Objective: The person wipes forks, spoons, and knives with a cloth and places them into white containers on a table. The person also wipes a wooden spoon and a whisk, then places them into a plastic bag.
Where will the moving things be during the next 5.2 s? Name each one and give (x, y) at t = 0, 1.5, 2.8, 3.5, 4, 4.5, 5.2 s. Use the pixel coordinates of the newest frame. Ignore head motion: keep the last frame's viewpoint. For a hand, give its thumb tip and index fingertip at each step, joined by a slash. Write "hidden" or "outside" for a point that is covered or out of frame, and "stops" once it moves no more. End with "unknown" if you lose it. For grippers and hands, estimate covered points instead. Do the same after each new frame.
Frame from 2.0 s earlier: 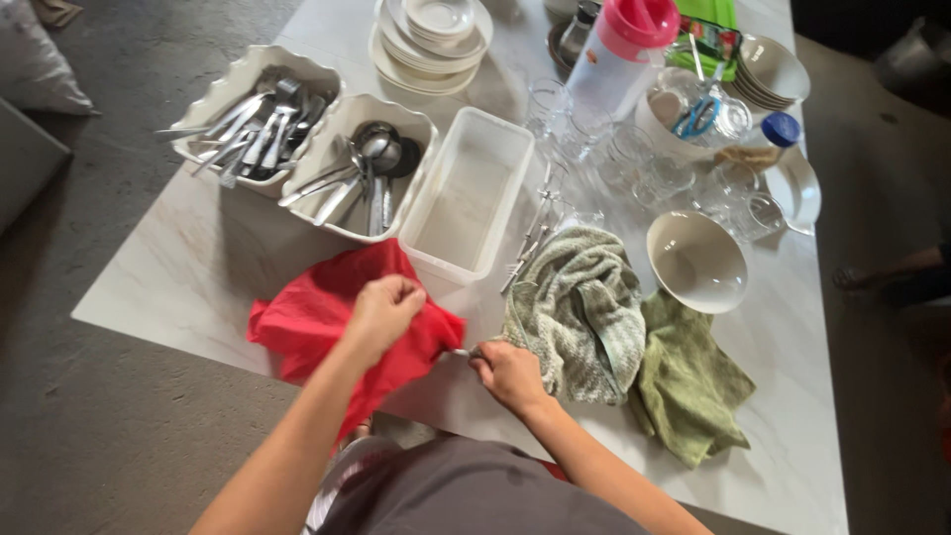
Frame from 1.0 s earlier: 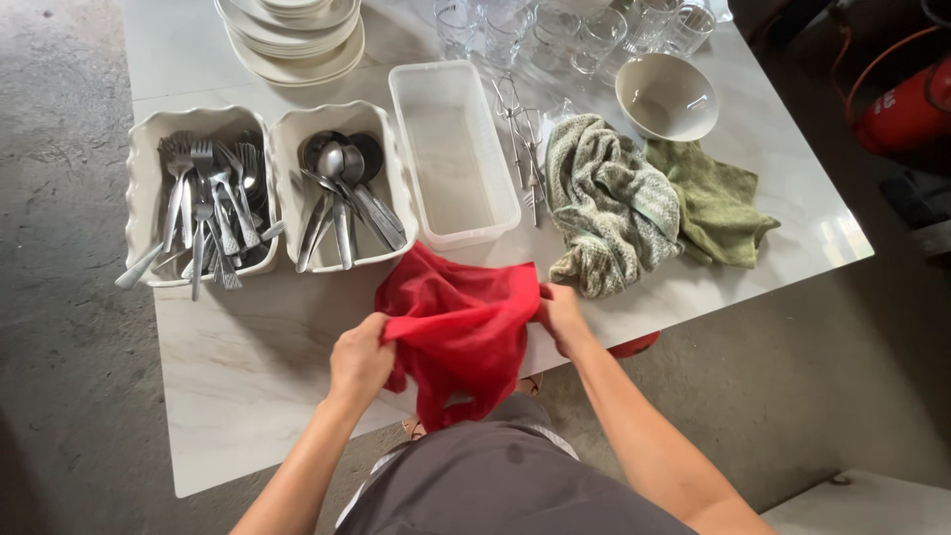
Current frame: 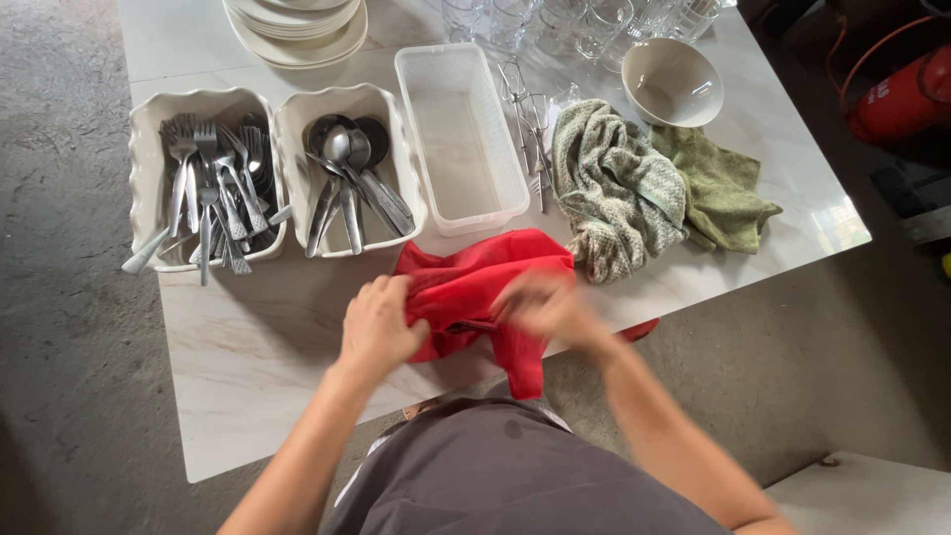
red bag: (483, 297) (470, 286) (469, 283) (458, 287) (459, 295) (460, 309) (495, 268)
left hand: (423, 320)/(412, 283) (472, 340)/(482, 315) (456, 343)/(459, 304) (428, 320)/(429, 307) (434, 303)/(424, 284) (365, 314)/(369, 302) (433, 274)/(426, 258)
right hand: (512, 304)/(501, 301) (550, 273)/(546, 256) (508, 329)/(499, 316) (533, 327)/(539, 285) (521, 281)/(529, 251) (536, 269)/(516, 267) (527, 263)/(522, 251)

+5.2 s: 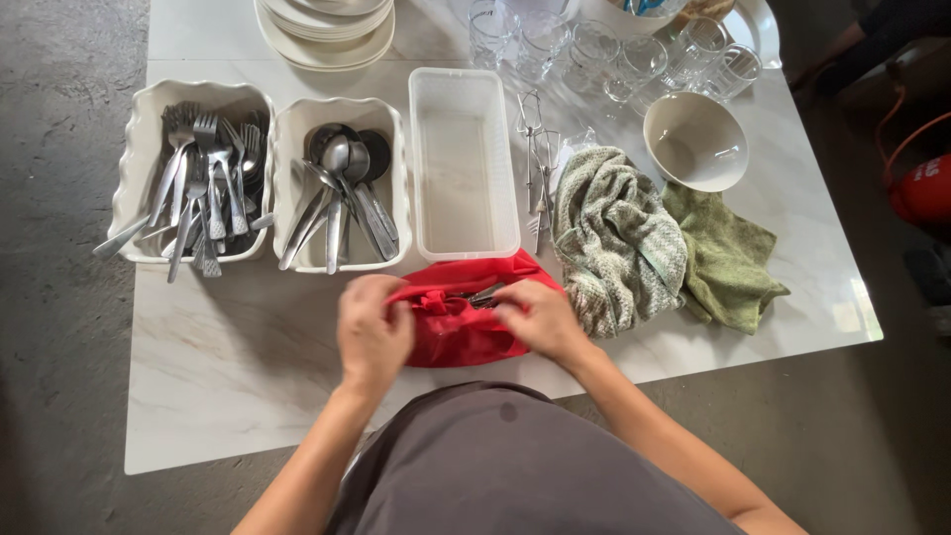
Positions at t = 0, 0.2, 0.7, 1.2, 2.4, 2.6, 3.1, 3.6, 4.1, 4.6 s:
red bag: (468, 312) (479, 304) (481, 315) (494, 305) (462, 314) (473, 317) (482, 313) (488, 313) (476, 320) (475, 324)
bunch of forks: hidden hidden hidden hidden (480, 134) (492, 152) (465, 174) (436, 190) stops
left hand: (402, 309)/(397, 291) (459, 325)/(471, 315) (430, 332)/(426, 341) (489, 333)/(491, 309) (528, 126)/(522, 132) (534, 181)/(533, 182) (465, 202)/(470, 195) (478, 322)/(485, 320) (424, 370)/(410, 321) (439, 350)/(446, 289)
right hand: (503, 312)/(500, 298) (489, 356)/(474, 345) (500, 323)/(487, 279) (530, 330)/(527, 295) (503, 320)/(502, 310) (509, 326)/(511, 313) (503, 318)/(500, 307) (519, 344)/(524, 314) (529, 341)/(538, 312) (485, 345)/(478, 315)

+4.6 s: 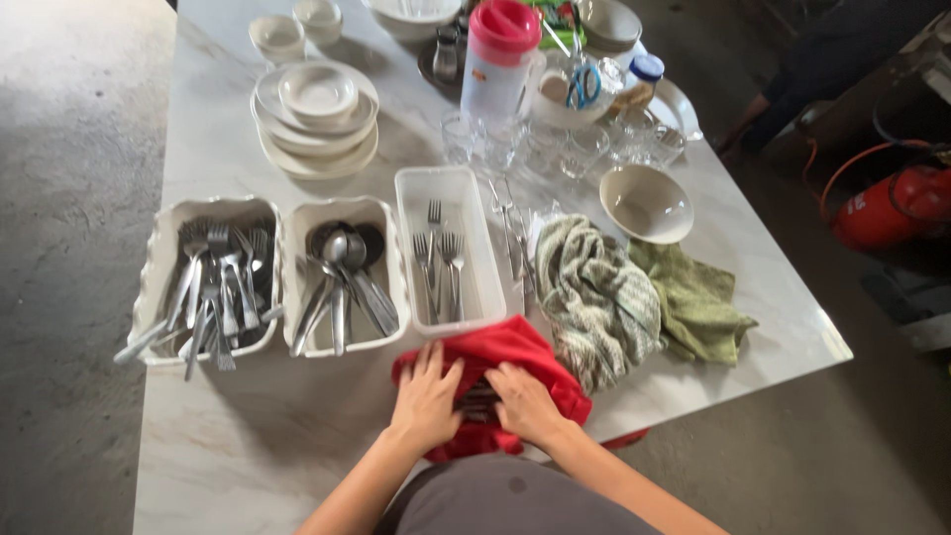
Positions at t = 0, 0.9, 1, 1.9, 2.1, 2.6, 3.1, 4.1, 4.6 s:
red bag: (487, 386) (482, 388) (477, 388) (477, 395) (476, 395) (486, 369) (476, 373) (470, 396) (451, 393)
bunch of forks and spoons: hidden (465, 378) (474, 372) (454, 250) stops
bunch of large spoons: hidden hidden hidden hidden hidden hidden hidden (481, 342) (542, 286)
left hand: (456, 415)/(458, 355) (419, 384)/(427, 375) (408, 385)/(415, 363) (406, 406)/(408, 395) (402, 406)/(408, 391) (425, 386)/(431, 337) (460, 368)/(463, 337) (467, 362)/(458, 360) (445, 407)/(433, 396)
right hand: (499, 406)/(489, 378) (501, 376)/(493, 367) (525, 381)/(504, 366) (458, 279)/(463, 257) (467, 378)/(455, 375) (523, 353)/(512, 342) (483, 390)/(474, 369) (479, 370)/(468, 329) (518, 277)/(528, 264)

